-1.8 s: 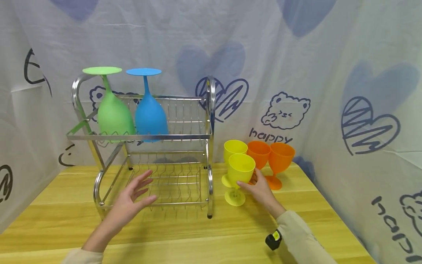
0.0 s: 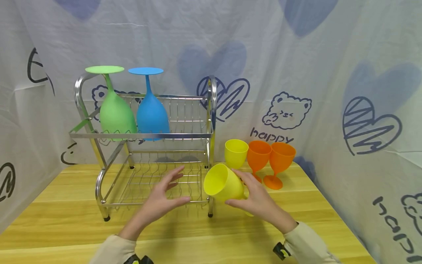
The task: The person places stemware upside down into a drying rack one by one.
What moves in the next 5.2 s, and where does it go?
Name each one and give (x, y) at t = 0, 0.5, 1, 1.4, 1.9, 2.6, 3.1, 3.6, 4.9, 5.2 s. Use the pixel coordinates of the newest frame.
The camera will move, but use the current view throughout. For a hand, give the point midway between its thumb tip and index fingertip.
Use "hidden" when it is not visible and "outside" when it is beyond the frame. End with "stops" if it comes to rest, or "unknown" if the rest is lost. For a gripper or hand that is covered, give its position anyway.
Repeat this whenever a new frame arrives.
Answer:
yellow plastic goblet: (228, 186) (218, 193) (217, 197) (216, 190) (213, 179) (220, 181) (226, 178) (245, 142) (198, 94) (192, 96)
left hand: (188, 179) (206, 187) (207, 192) (199, 185) (190, 177) (193, 178) (185, 173) (113, 140) (94, 117) (94, 118)
right hand: (226, 182) (216, 190) (213, 194) (219, 191) (226, 189) (221, 178) (228, 173) (246, 141) (198, 92) (192, 94)

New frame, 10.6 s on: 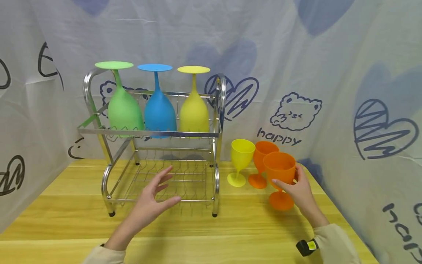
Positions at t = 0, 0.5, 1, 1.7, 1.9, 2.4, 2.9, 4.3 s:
orange plastic goblet: (280, 177) (256, 188) (232, 197) (225, 202) (226, 202) (225, 190) (226, 182) (230, 189)
left hand: (178, 179) (193, 185) (210, 190) (218, 193) (218, 194) (204, 182) (200, 178) (147, 167)
right hand: (276, 168) (251, 180) (228, 193) (220, 197) (220, 197) (233, 198) (235, 180) (229, 180)

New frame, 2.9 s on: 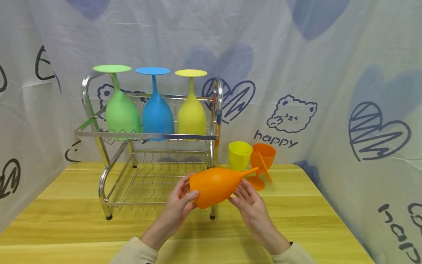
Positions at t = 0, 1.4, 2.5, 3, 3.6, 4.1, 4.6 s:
orange plastic goblet: (222, 183) (226, 189) (192, 182) (167, 176) (138, 176) (132, 177) (132, 177)
left hand: (198, 180) (144, 170) (110, 173) stops
right hand: (233, 182) (226, 182) (191, 181) (166, 173) (140, 175) (134, 173) (138, 172)

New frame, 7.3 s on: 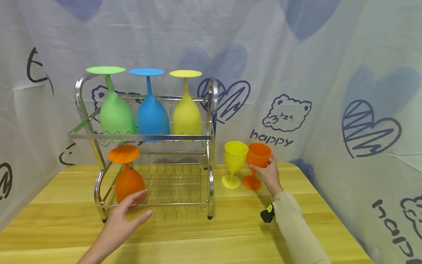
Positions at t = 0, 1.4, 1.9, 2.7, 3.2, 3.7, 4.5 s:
orange plastic goblet: (257, 163) (238, 179) (218, 192) (207, 208) (206, 191) (211, 192) (210, 191)
left hand: (153, 195) (172, 187) (185, 190) (200, 200) (186, 186) (189, 186) (178, 187)
right hand: (259, 158) (236, 176) (217, 191) (203, 205) (216, 200) (219, 186) (211, 185)

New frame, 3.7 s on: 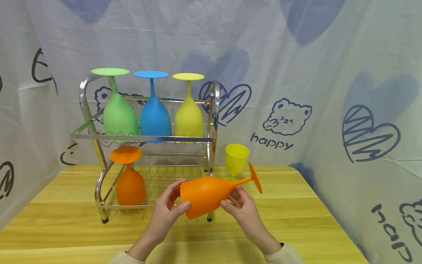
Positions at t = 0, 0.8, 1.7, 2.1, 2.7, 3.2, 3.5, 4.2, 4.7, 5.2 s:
orange plastic goblet: (212, 194) (210, 192) (199, 187) (189, 184) (179, 181) (165, 181) (161, 181) (156, 180) stops
left hand: (189, 187) (179, 188) (98, 174) (101, 176) (107, 176) (106, 177) (105, 176) (105, 177) (105, 177) (103, 179)
right hand: (219, 188) (212, 187) (199, 184) (189, 180) (180, 175) (167, 177) (161, 177) (158, 176) (161, 174) (176, 176)

